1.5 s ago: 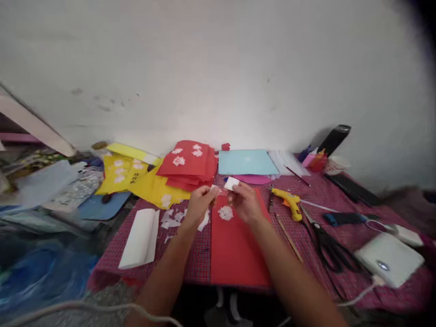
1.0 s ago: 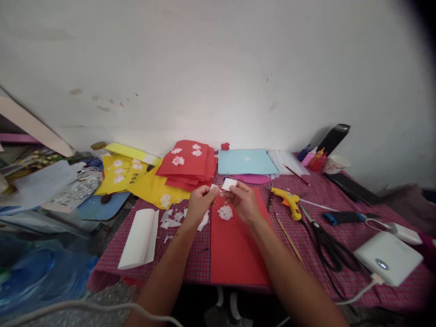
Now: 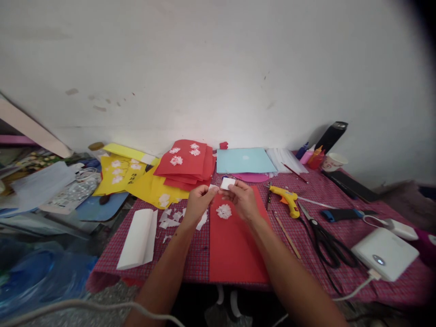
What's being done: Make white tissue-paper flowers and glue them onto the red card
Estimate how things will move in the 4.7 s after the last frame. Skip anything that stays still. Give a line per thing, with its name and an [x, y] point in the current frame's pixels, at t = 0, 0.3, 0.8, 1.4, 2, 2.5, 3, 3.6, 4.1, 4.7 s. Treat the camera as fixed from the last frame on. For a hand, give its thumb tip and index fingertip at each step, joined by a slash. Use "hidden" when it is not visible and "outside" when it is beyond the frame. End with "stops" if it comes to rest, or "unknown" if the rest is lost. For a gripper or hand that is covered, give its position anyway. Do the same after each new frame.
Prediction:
white folded tissue square: [228, 183] [229, 183] [229, 183] [236, 179] [241, 177] [225, 187] [210, 200] [208, 199] [204, 205] [202, 205]
thin white tissue piece: [214, 188] [215, 188] [219, 190] [220, 189] [215, 189] [193, 210] [196, 220] [196, 220] hidden hidden
left hand: [216, 189]/[213, 198] [217, 188]/[215, 198] [221, 192]/[215, 201] [219, 192]/[214, 200] [216, 190]/[212, 197] [196, 209]/[192, 217] [190, 210]/[186, 205] [192, 206]/[194, 206] [201, 209]/[200, 214] [199, 209]/[200, 215]
right hand: [228, 186]/[228, 186] [229, 185]/[230, 185] [229, 185]/[230, 186] [236, 183]/[237, 180] [242, 181]/[241, 176] [225, 190]/[226, 189] [211, 202]/[209, 202] [210, 202]/[211, 206] [205, 207]/[206, 211] [206, 205]/[208, 211]

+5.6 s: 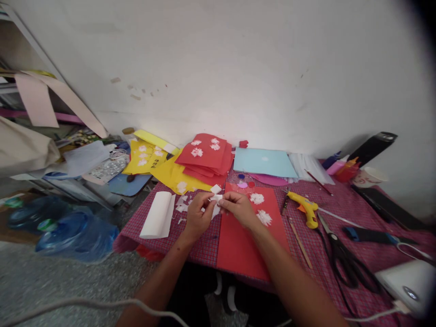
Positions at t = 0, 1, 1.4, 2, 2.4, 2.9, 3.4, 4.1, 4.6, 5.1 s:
white folded tissue square: [217, 198] [219, 199] [218, 200] [221, 198] [225, 193] [219, 198] [218, 198] [218, 198] [220, 196] [222, 194]
left hand: [214, 203]/[213, 195] [214, 200]/[215, 201] [213, 199]/[214, 201] [213, 199]/[213, 201] [212, 198]/[212, 201] [216, 202]/[214, 201] [215, 201]/[215, 203] [217, 203]/[213, 206] stops
right hand: [219, 201]/[223, 205] [225, 194]/[222, 203] [223, 198]/[221, 204] [224, 196]/[225, 201] [230, 194]/[225, 193] [221, 199]/[223, 205] [221, 200]/[222, 203] [221, 200]/[222, 205] [223, 200]/[222, 197] [226, 196]/[227, 200]

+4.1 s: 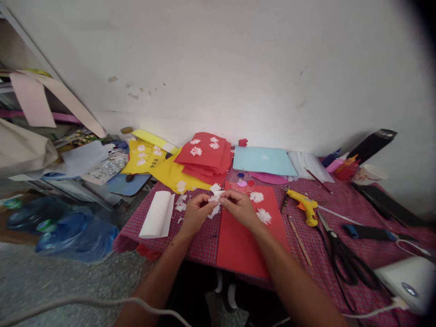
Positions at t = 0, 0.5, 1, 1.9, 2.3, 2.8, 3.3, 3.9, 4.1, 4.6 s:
white folded tissue square: [217, 197] [220, 194] [221, 193] [227, 188] [219, 195] [225, 191] [216, 199] stops
left hand: [216, 202]/[212, 205] [218, 204]/[214, 208] [217, 202]/[212, 207] [209, 199]/[205, 189] [215, 202]/[212, 193] [209, 201]/[206, 191] [215, 203]/[215, 194] [213, 200]/[214, 197] [213, 199]/[214, 199] [211, 198]/[213, 202]
right hand: [220, 199]/[221, 203] [223, 199]/[222, 196] [226, 195]/[226, 199] [232, 189]/[232, 194] [224, 199]/[223, 201] [228, 194]/[226, 194] [220, 204]/[217, 193] [219, 201]/[217, 202] [219, 199]/[220, 207] [217, 201]/[218, 208]

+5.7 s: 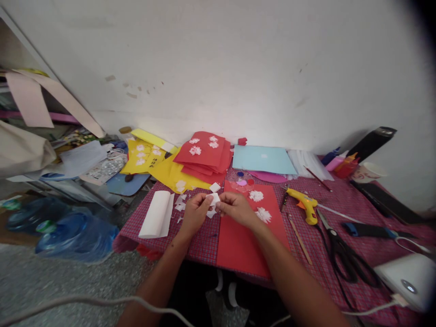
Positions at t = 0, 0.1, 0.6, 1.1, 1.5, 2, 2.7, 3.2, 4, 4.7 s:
left hand: [211, 197]/[213, 202] [213, 198]/[213, 195] [218, 206]/[217, 197] [213, 201]/[216, 197] [212, 200]/[216, 196] [217, 204]/[219, 198] [212, 199]/[215, 196] [213, 200]/[216, 199] [214, 201]/[216, 200] [217, 198]/[217, 199]
right hand: [217, 205]/[219, 207] [218, 204]/[220, 208] [220, 196]/[222, 206] [216, 202]/[219, 207] [218, 202]/[217, 207] [218, 199]/[221, 207] [218, 198]/[222, 202] [220, 198]/[223, 202] [217, 201]/[216, 201] [222, 196]/[221, 201]

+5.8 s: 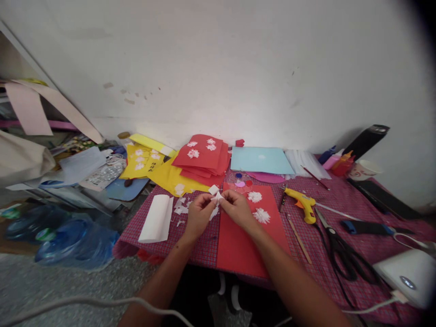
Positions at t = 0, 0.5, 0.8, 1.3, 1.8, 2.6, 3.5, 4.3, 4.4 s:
right hand: [220, 199]/[223, 203] [221, 200]/[223, 202] [222, 199]/[222, 198] [225, 198]/[219, 189] [222, 198]/[218, 197] [221, 199]/[223, 205] [221, 202]/[222, 206] [219, 207]/[216, 207] [218, 207]/[216, 207]

